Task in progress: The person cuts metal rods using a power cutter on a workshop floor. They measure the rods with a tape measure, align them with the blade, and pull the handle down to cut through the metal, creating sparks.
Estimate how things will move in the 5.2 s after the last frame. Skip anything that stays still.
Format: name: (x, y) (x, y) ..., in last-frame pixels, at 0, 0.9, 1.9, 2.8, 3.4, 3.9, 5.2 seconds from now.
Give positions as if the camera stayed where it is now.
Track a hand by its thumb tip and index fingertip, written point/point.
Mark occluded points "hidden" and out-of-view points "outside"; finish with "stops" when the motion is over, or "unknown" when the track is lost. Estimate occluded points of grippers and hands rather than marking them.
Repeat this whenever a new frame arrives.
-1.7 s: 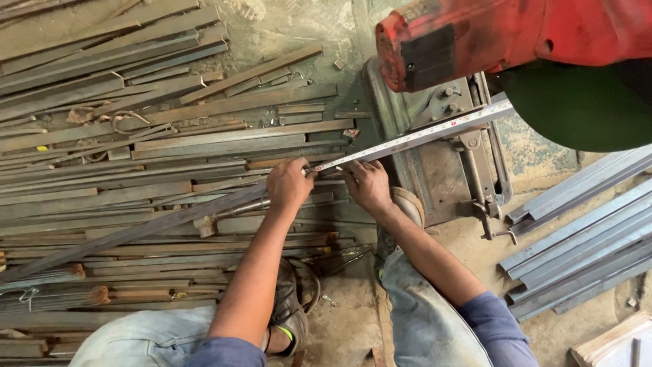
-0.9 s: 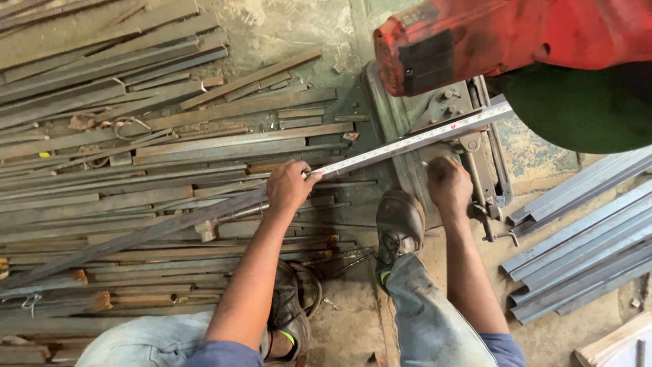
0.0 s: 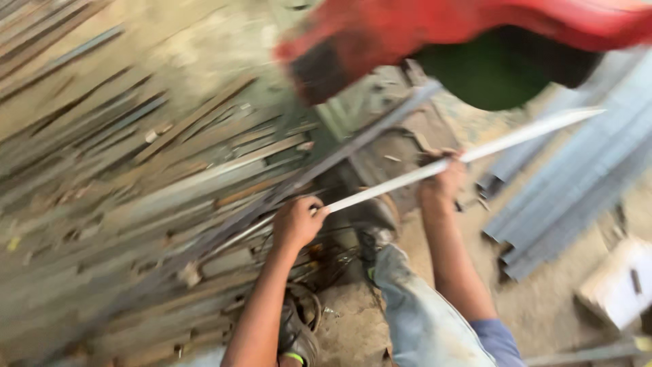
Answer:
white tape measure: (407, 179) (401, 176) (416, 149) stops
long dark steel angle bar: (250, 214) (250, 214) (207, 189) (229, 187) (231, 184) (235, 182) (199, 209)
red chop saw: (448, 36) (448, 36) hidden (433, 47) (442, 42) (456, 45) (446, 37)
left hand: (329, 209)/(319, 208) (295, 208)/(280, 180) (268, 167)/(258, 152) (287, 161)/(276, 147) (288, 157)/(279, 140) (280, 159)/(280, 142) (241, 187)/(236, 184)
right hand: (464, 149)/(446, 152) (395, 183)/(401, 160) unknown

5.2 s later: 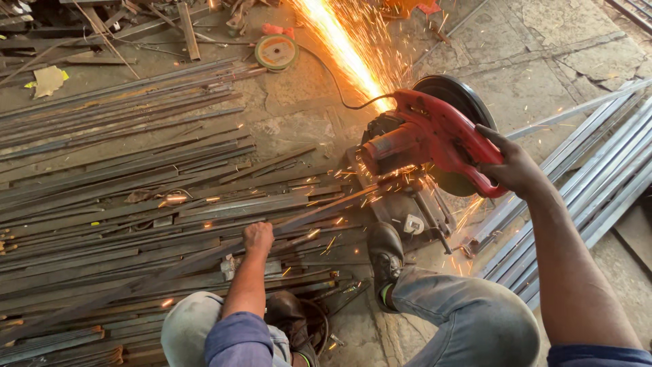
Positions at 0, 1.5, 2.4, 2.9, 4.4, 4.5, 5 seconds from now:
long dark steel angle bar: (229, 248) (243, 247) (312, 211) (326, 218) (273, 236) (270, 233) (277, 221)
red chop saw: (428, 138) (428, 136) (433, 107) stops
cut length of grey angle bar: hidden hidden (561, 114) (546, 121) hidden hidden hidden
left hand: (270, 236)/(266, 233) (289, 234)/(285, 226) (293, 253)/(283, 219) (283, 252)/(276, 220) (235, 252)/(229, 240) (239, 249)/(234, 233) (316, 253)/(313, 233)
right hand: (480, 170)/(480, 127) (475, 171)/(476, 129) (511, 214)/(495, 211) (468, 169)/(458, 168) (404, 222)/(406, 216) (400, 219)/(403, 214) (419, 219)/(418, 214)

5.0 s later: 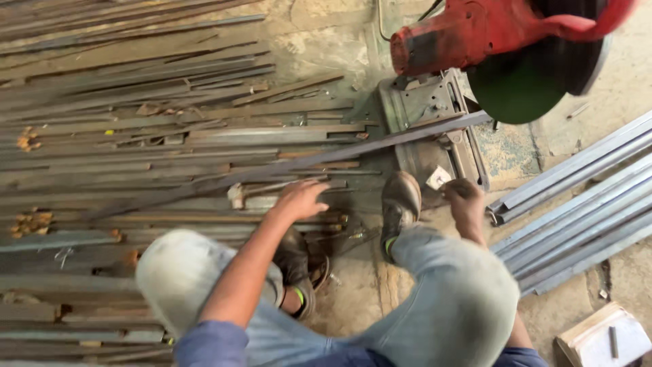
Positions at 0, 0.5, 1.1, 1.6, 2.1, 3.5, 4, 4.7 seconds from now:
white tape measure: (438, 178) (438, 178) (438, 178) (434, 188) (401, 190) (361, 209) (364, 216) (421, 194)
left hand: (324, 210)/(325, 188) (347, 216)/(347, 192) (357, 236)/(360, 214) (328, 225)/(330, 204) (354, 230)/(366, 193) (369, 208)/(371, 194) (373, 220)/(375, 198) (318, 183)/(316, 176)
right hand: (447, 190)/(447, 184) (554, 193)/(557, 184) (567, 188)/(568, 168) (429, 201)/(448, 176) (394, 203)/(414, 182) (369, 219)/(371, 205) (372, 219)/(376, 203) (630, 203)/(606, 200)

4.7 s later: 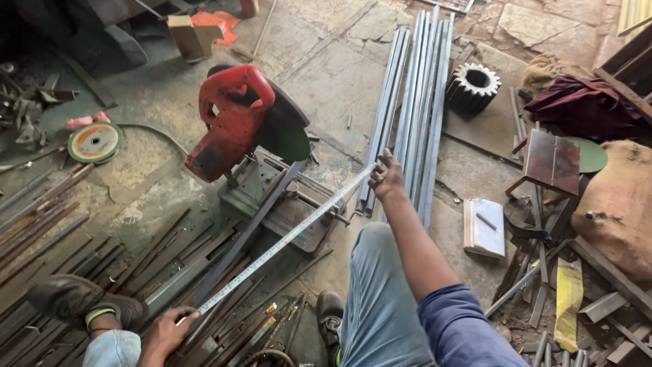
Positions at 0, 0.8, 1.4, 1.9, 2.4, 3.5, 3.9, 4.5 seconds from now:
white tape measure: (280, 245) (250, 229) (250, 234) (252, 239) (250, 235) (255, 232) (256, 232) (288, 246)
small white chalk piece: hidden hidden hidden hidden (282, 282) (241, 255) hidden hidden
left hand: (201, 310)/(196, 305) (206, 290)/(202, 292) (203, 293)/(197, 296) (202, 306)/(191, 310) (203, 301)/(193, 305) (205, 302)/(193, 305) (204, 298)/(193, 301) (230, 306)/(227, 308)
right hand: (385, 152)/(378, 158) (273, 293)/(276, 286) (284, 287)/(279, 277) (297, 290)/(294, 274) (280, 277)/(277, 271) (242, 254)/(241, 252) (277, 260)/(276, 257) (330, 217)/(314, 223)

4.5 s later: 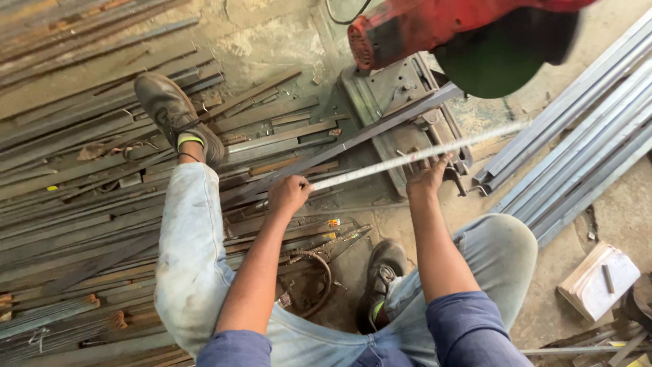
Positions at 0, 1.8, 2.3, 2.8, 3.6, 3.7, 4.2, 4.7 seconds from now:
white tape measure: (392, 163) (416, 168) (430, 176) stops
long dark steel angle bar: (260, 185) (252, 181) (258, 184) (284, 176) (290, 170) stops
red chop saw: (464, 31) (464, 31) (464, 31) (470, 6) (480, 49) stops
left hand: (313, 188)/(308, 187) (222, 213)/(211, 195) (211, 202)/(208, 202) (261, 185)/(257, 167) (273, 176)/(269, 162) stops
right hand: (450, 157)/(426, 151) (415, 162)/(428, 158) (520, 77)/(539, 64) outside (529, 83)/(540, 9) (529, 83)/(542, 10) (528, 86)/(541, 16) (527, 87)/(544, 19)

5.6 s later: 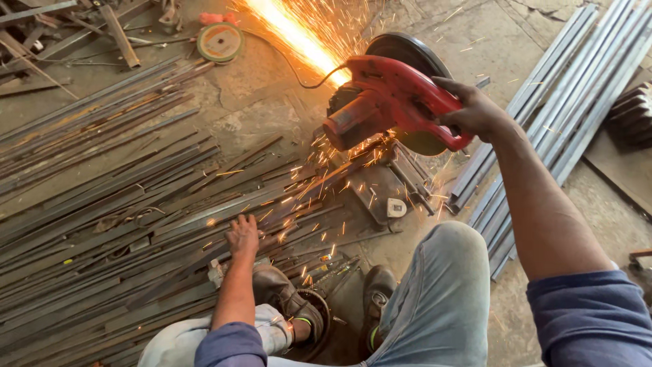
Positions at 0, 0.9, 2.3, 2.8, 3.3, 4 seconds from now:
white tape measure: (396, 208) (396, 208) (396, 208) (396, 208) (396, 208) (377, 200)
long dark steel angle bar: (265, 217) (265, 219) (270, 220) (277, 211) (278, 209) (286, 194)
red chop saw: (392, 100) (393, 100) (401, 104) (397, 80) (362, 72) (362, 72)
left hand: (257, 235)/(249, 220) (262, 230)/(251, 222) (264, 226)/(256, 221) (265, 225)/(256, 220) (267, 223)/(259, 217) (316, 232)/(307, 209)
right hand: (439, 124)/(435, 80) (444, 127)/(438, 83) (454, 140)/(449, 95) (436, 59)/(440, 47) (383, 101)/(394, 84) (371, 200)/(372, 192)

